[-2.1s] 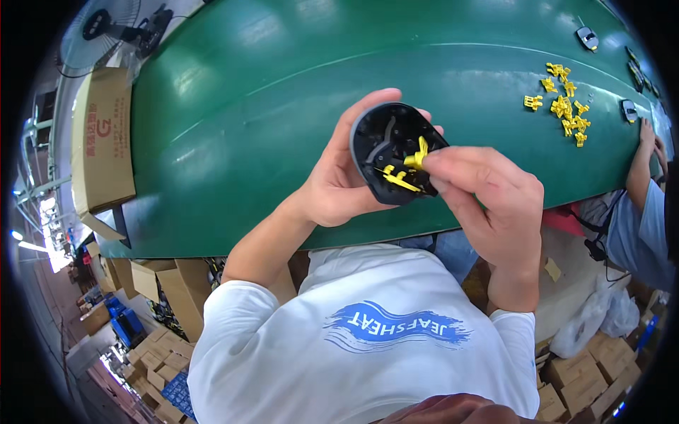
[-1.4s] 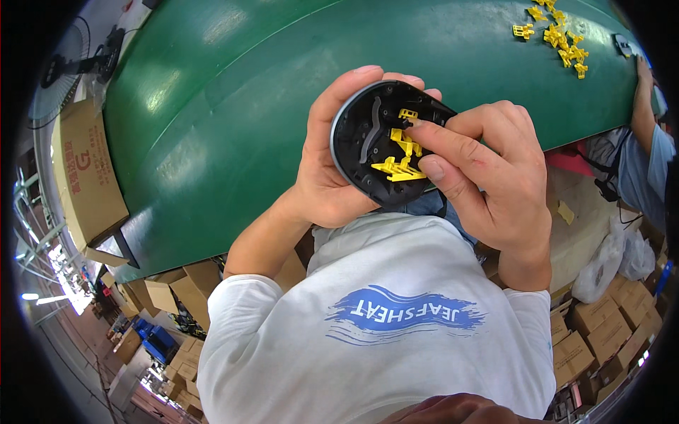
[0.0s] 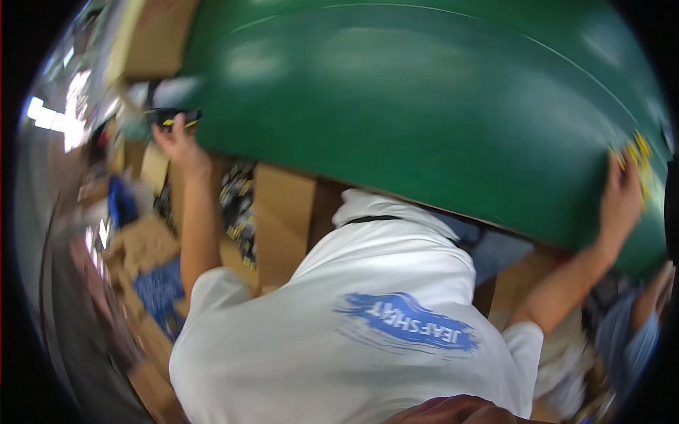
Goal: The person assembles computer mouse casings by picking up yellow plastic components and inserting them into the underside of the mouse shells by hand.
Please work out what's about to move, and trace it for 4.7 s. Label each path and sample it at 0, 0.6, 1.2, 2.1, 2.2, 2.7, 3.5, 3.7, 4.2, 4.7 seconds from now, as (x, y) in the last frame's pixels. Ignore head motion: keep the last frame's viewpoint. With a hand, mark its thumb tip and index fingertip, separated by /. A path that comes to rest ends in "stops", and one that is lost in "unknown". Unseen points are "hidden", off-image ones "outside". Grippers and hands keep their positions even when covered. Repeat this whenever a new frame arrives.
black and grey mouse shell: hidden hidden hidden (532, 79) (534, 87) (527, 126) (521, 124) (521, 124) (491, 59) (179, 171)
yellow plastic button insert: hidden hidden (602, 157) (599, 153) (602, 161) (557, 119) (554, 125) (553, 126) (508, 75) hidden
left hand: (180, 119)/(164, 114) (188, 144)/(178, 143) unknown
right hand: (614, 157)/(622, 151) (583, 164)/(588, 161) (582, 161)/(584, 159) (578, 162)/(583, 149) (574, 175)/(584, 164) (537, 150)/(545, 140) (533, 159)/(541, 133) (532, 154)/(536, 133) (552, 169)/(555, 151) (618, 167)/(625, 160)

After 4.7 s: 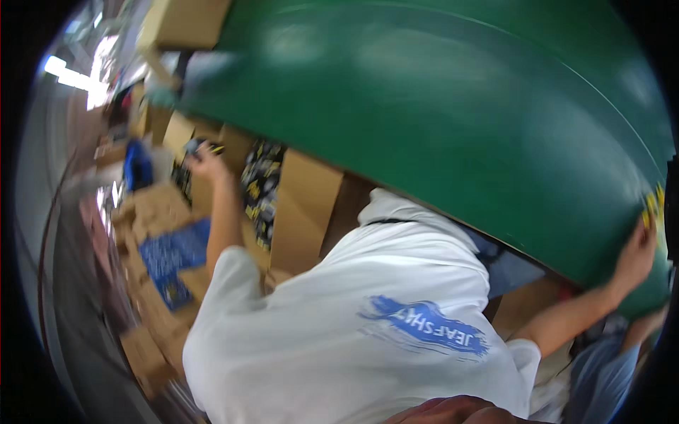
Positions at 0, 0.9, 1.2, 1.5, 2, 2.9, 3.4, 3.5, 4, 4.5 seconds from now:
black and grey mouse shell: hidden hidden hidden hidden (648, 132) (552, 196) (543, 198) (542, 200) (540, 210) (536, 206)
yellow plastic button insert: hidden hidden (610, 198) (617, 196) (611, 196) (557, 209) (547, 214) (553, 217) (553, 221) (539, 207)
left hand: (190, 149)/(177, 151) outside unknown
right hand: (638, 207)/(645, 202) (608, 212)/(615, 209) (604, 206)/(612, 200) (611, 209)/(618, 202) (605, 205)/(607, 203) (555, 227)/(566, 225) (541, 234)/(554, 235) (547, 237)/(559, 238) (546, 238)/(557, 241) (537, 225)/(546, 216)

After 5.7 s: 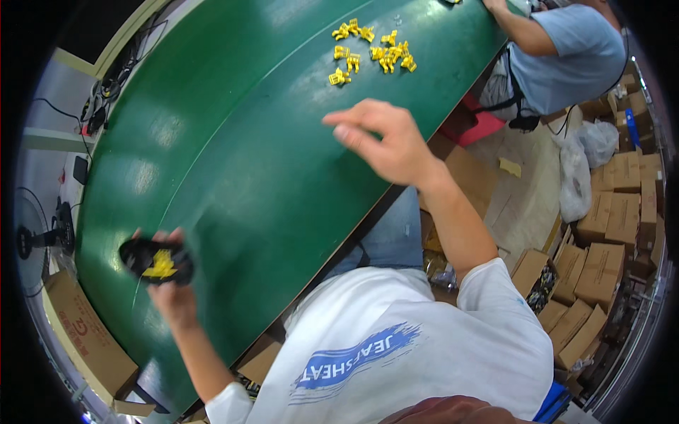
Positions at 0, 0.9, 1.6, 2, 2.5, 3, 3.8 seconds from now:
angular black mouse shell with grey top: hidden outside (305, 154) (304, 159) (306, 155) (307, 153) (310, 159)
left hand: (167, 288)/(140, 240) outside (243, 219)/(220, 186) (307, 182)/(286, 133) (294, 182)/(286, 137) stops
right hand: (343, 132)/(333, 119) outside (315, 165)/(318, 124) (331, 189)/(324, 175) (325, 199)/(319, 189) (411, 72)/(409, 65) (405, 72)/(402, 67)

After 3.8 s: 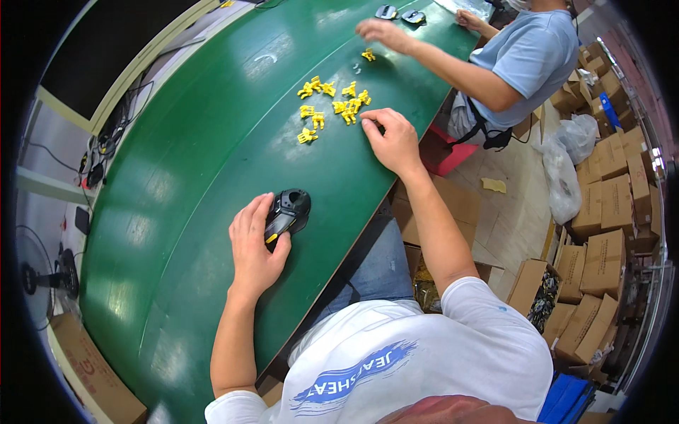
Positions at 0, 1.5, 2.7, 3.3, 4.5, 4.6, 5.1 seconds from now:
angular black mouse shell with grey top: (285, 216) (238, 210) (262, 241) (266, 244) (294, 235) (294, 230) (298, 205)
yellow plastic button insert: (368, 54) (351, 55) (249, 242) (253, 245) hidden hidden hidden
left hand: (280, 236)/(270, 196) (233, 228)/(232, 188) (272, 263)/(255, 198) (287, 273)/(259, 204) (281, 248)/(270, 208) (282, 246)/(278, 204) (283, 238)/(272, 196)
right hand: (367, 122)/(364, 117) (347, 58)/(355, 52) (289, 240)/(277, 233) (293, 245)/(278, 236) (293, 249)/(283, 205) (301, 245)/(296, 205) (318, 222)/(318, 180)

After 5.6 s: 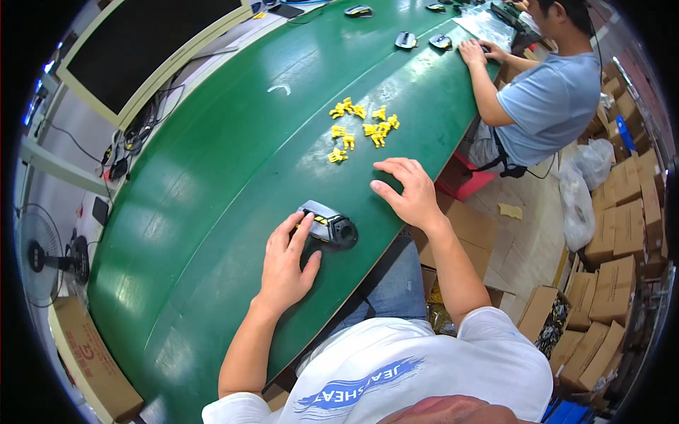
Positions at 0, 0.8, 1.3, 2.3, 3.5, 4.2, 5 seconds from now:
angular black mouse shell with grey top: (328, 225) (411, 106) (416, 90) stops
left hand: (313, 255)/(308, 215) (319, 257)/(319, 225) (293, 280)/(294, 255) (173, 249)/(178, 226) (136, 217)/(127, 184) (132, 210)/(118, 174) (146, 228)/(107, 198)
right hand: (374, 190)/(379, 168) (410, 116)/(420, 97) (406, 94)/(419, 84) (421, 99)/(422, 94) (421, 98)/(424, 95) (424, 97)/(426, 92) (413, 92)/(415, 91)

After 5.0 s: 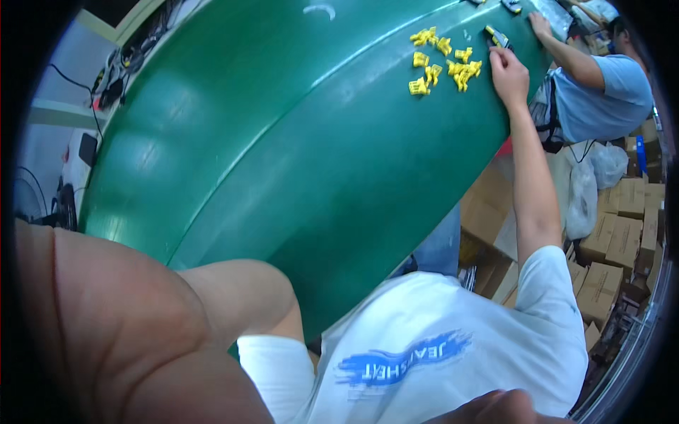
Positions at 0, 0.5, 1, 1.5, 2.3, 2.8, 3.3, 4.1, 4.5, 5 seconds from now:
black and grey mouse shell: outside outside outside outside outside outside (350, 8) (335, 107) (336, 161) (334, 165)
yellow plastic button insert: (419, 87) (419, 87) (419, 87) (419, 87) (419, 87) (419, 87) (419, 87) (419, 87) (419, 87) (421, 114)
right hand: (495, 50)/(495, 50) (501, 61)/(500, 61) (494, 60)/(493, 63) (462, 33)/(459, 26) outside outside (351, 24)/(347, 5) (431, 121)/(437, 99) (417, 111)/(422, 91) (421, 121)/(427, 108)

